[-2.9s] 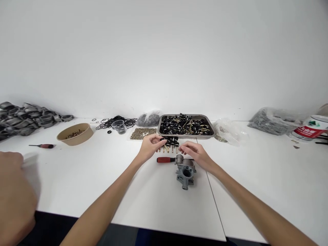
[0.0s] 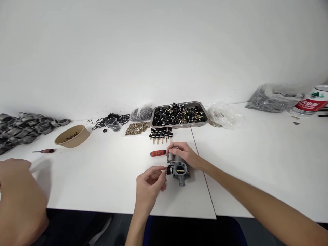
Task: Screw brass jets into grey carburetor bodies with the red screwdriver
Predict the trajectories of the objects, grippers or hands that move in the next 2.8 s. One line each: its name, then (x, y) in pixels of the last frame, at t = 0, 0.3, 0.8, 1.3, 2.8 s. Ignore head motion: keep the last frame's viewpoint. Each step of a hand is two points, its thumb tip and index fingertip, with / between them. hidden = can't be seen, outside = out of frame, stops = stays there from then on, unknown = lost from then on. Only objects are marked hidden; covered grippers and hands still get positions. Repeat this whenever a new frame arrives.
left hand: (165, 170)/(166, 170) (166, 169)/(167, 170) (167, 169)/(167, 170) (168, 169)/(167, 169) (161, 156)/(157, 154)

